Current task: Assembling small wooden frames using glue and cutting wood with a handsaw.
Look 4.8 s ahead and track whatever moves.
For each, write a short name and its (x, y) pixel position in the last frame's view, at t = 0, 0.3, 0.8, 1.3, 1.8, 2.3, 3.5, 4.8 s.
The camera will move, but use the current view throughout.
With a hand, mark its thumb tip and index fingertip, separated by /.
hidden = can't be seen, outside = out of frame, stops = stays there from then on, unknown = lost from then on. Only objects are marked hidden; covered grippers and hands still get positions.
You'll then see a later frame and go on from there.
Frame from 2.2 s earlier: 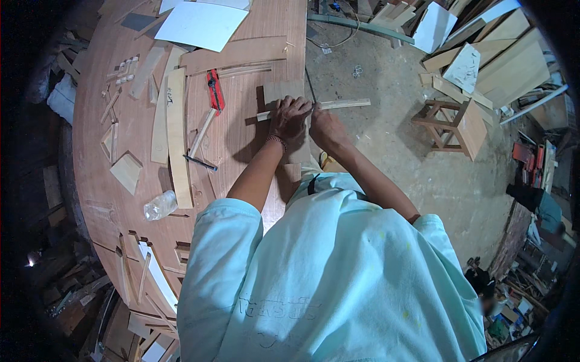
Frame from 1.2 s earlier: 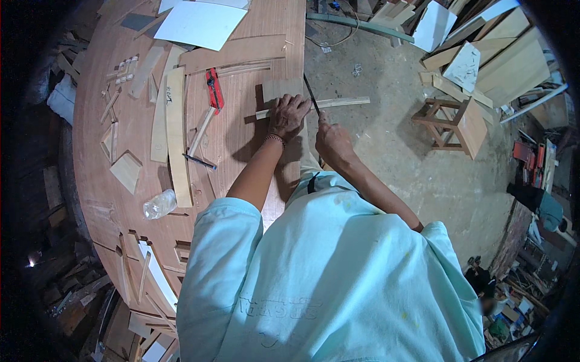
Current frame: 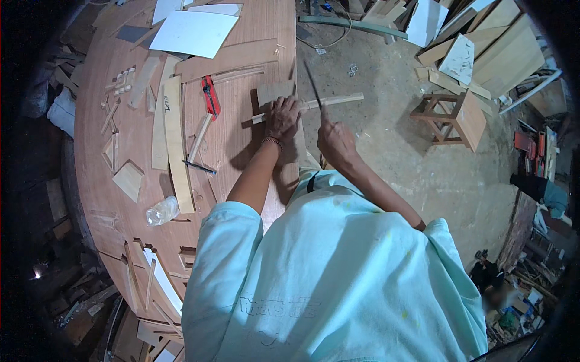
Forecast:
thin dark-bladed handsaw: (315, 91) (315, 96) (315, 107) (313, 110) (314, 115) stops
narrow pale plywood strip: (308, 105) (308, 105) (316, 114) stops
left hand: (304, 110)/(301, 102) (301, 110)/(300, 102) (305, 117)/(303, 107) (303, 116)/(296, 113) (307, 113)/(293, 101) stops
right hand: (324, 130)/(323, 115) (323, 129)/(325, 130) (322, 144)/(324, 142) (323, 147)/(325, 143) (327, 150)/(330, 144) (327, 142)/(331, 145) stops

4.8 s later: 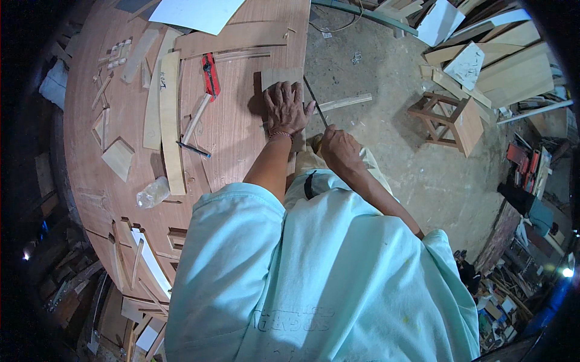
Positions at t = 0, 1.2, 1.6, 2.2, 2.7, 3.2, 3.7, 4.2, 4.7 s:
left hand: (311, 102)/(298, 84) (312, 114)/(302, 101) (311, 115)/(303, 107) (310, 116)/(303, 109) (310, 116)/(306, 108) stops

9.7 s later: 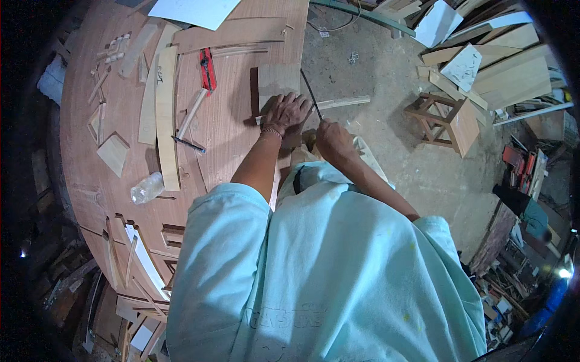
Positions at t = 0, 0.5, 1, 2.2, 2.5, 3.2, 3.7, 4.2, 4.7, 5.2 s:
right hand: (321, 129)/(323, 130) (324, 127)/(329, 129) (318, 116)/(322, 115) (324, 122)/(326, 124) (322, 115)/(325, 116) (321, 116)/(323, 118) (320, 119)/(323, 118) (325, 123)/(327, 124) (320, 118)/(324, 118) (317, 117)/(320, 117)

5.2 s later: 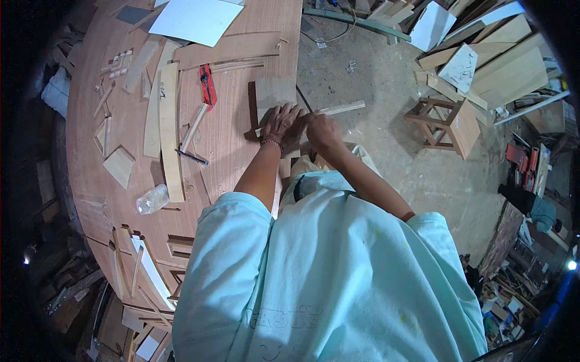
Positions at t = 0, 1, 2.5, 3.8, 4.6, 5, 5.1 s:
right hand: (312, 129)/(316, 128) (316, 129)/(318, 130) (315, 130)/(319, 131) (313, 132)/(318, 129) (316, 136)/(319, 135) (315, 136)/(317, 134) (318, 139)/(321, 138)

